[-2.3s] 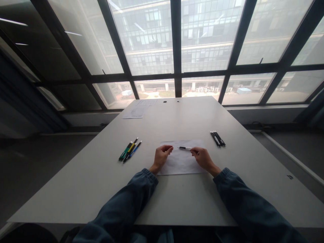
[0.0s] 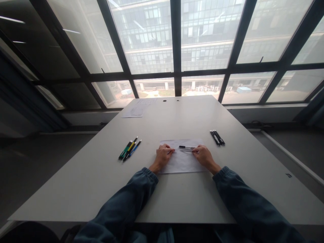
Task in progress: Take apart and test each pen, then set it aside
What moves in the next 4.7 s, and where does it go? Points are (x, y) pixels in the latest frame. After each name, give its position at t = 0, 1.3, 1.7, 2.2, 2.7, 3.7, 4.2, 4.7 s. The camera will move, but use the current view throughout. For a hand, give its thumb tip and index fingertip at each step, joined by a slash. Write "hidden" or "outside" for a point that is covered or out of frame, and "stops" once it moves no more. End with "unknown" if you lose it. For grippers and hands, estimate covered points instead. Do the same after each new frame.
left hand: (173, 151)/(175, 150) (173, 151)/(174, 148) (175, 154)/(176, 152) (174, 153)/(175, 153) (174, 149)/(175, 149) (177, 151)/(178, 151) (178, 151)/(179, 151) (178, 154)/(177, 143)
right hand: (194, 152)/(191, 152) (192, 151)/(191, 152) (193, 152)/(191, 152) (193, 150)/(192, 152) (193, 148)/(191, 150) (190, 150)/(189, 153) (187, 153)/(187, 155) (187, 154)/(187, 156)

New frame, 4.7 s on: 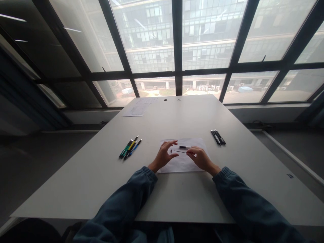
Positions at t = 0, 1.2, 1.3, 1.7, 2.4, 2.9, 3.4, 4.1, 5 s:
left hand: (178, 153)/(177, 142) (174, 149)/(175, 148) (174, 149)/(175, 148) (176, 149)/(177, 148) (175, 148)/(176, 148) (176, 150)/(178, 149) (178, 152)/(179, 150) stops
right hand: (187, 153)/(187, 155) (190, 150)/(189, 152) (190, 150)/(189, 152) (190, 149)/(189, 152) (190, 149)/(189, 152) (189, 150)/(189, 152) (189, 150)/(188, 153) (188, 151)/(188, 153) (190, 148)/(188, 148)

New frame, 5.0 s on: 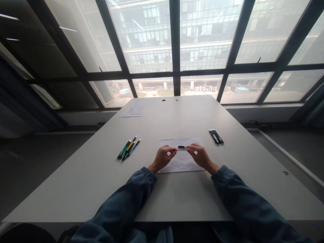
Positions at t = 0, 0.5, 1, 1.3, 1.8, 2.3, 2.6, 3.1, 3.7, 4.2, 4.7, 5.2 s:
clear pen with black grip: (184, 147) (186, 148) (195, 139) (191, 142) (191, 143) (183, 148) stops
thin pen ink refill: (181, 150) (174, 144) (173, 142) (173, 141) (175, 143) hidden hidden hidden hidden hidden hidden hidden
left hand: (176, 151)/(177, 152) (170, 146)/(171, 147) (169, 145)/(170, 146) (168, 145)/(170, 145) (169, 146)/(171, 146) (175, 150)/(177, 150) (176, 150)/(175, 148) (176, 150)/(174, 149) (176, 151)/(174, 143) (175, 148)/(172, 151) stops
right hand: (189, 148)/(186, 148) (190, 150)/(189, 150) (196, 142)/(195, 142) (194, 144)/(193, 144) (195, 144)/(193, 145) (190, 148)/(188, 150) (189, 148)/(187, 150) (188, 150)/(186, 152) stops

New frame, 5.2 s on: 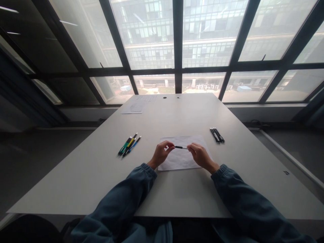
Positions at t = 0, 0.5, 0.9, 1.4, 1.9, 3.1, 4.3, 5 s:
right hand: (189, 148)/(187, 150) (189, 148)/(186, 150) (189, 148)/(187, 150) (189, 148)/(187, 150) (189, 148)/(187, 150) (188, 148)/(186, 150) (189, 149)/(186, 152) (192, 144)/(190, 141)

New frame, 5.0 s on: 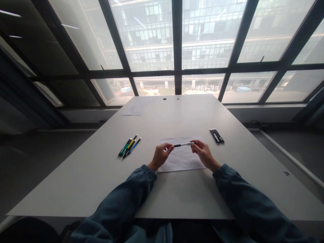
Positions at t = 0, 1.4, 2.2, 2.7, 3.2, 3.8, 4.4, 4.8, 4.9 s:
clear pen with black grip: (183, 144) (197, 145) (196, 146) (195, 147) (198, 146) (189, 153) stops
left hand: (174, 147)/(174, 149) (173, 149)/(175, 149) (178, 160)/(179, 152) (178, 160)/(179, 152) (178, 159)/(179, 151) (183, 162)/(184, 151) (183, 164)/(189, 161) (183, 163)/(187, 161) (182, 162)/(187, 161)
right hand: (193, 144)/(190, 142) (192, 144)/(190, 145) (188, 148)/(190, 150) (188, 149)/(189, 151) (190, 144)/(191, 146) (190, 150)/(185, 144) stops

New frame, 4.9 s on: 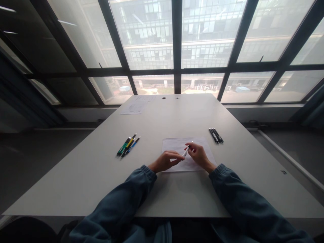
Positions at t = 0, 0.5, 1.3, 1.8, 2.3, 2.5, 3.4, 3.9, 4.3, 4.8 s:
clear pen with black grip: (187, 152) (187, 149) (224, 130) (220, 132) (219, 134) (218, 133) (221, 136) stops
left hand: (181, 161)/(185, 160) (181, 160)/(186, 155) (178, 157)/(182, 150) (177, 155)/(180, 146) (176, 154)/(177, 140) (177, 154)/(177, 141) (178, 161)/(180, 154) (177, 159)/(179, 154) (177, 159)/(179, 155) (159, 143)/(161, 141)
right hand: (189, 150)/(185, 145) (188, 146)/(186, 141) (223, 127)/(224, 126) (220, 131)/(222, 133) (219, 133)/(221, 134) (219, 133)/(220, 134) (214, 127)/(212, 129) (187, 147)/(185, 142) (188, 149)/(186, 145) (191, 150)/(189, 146)

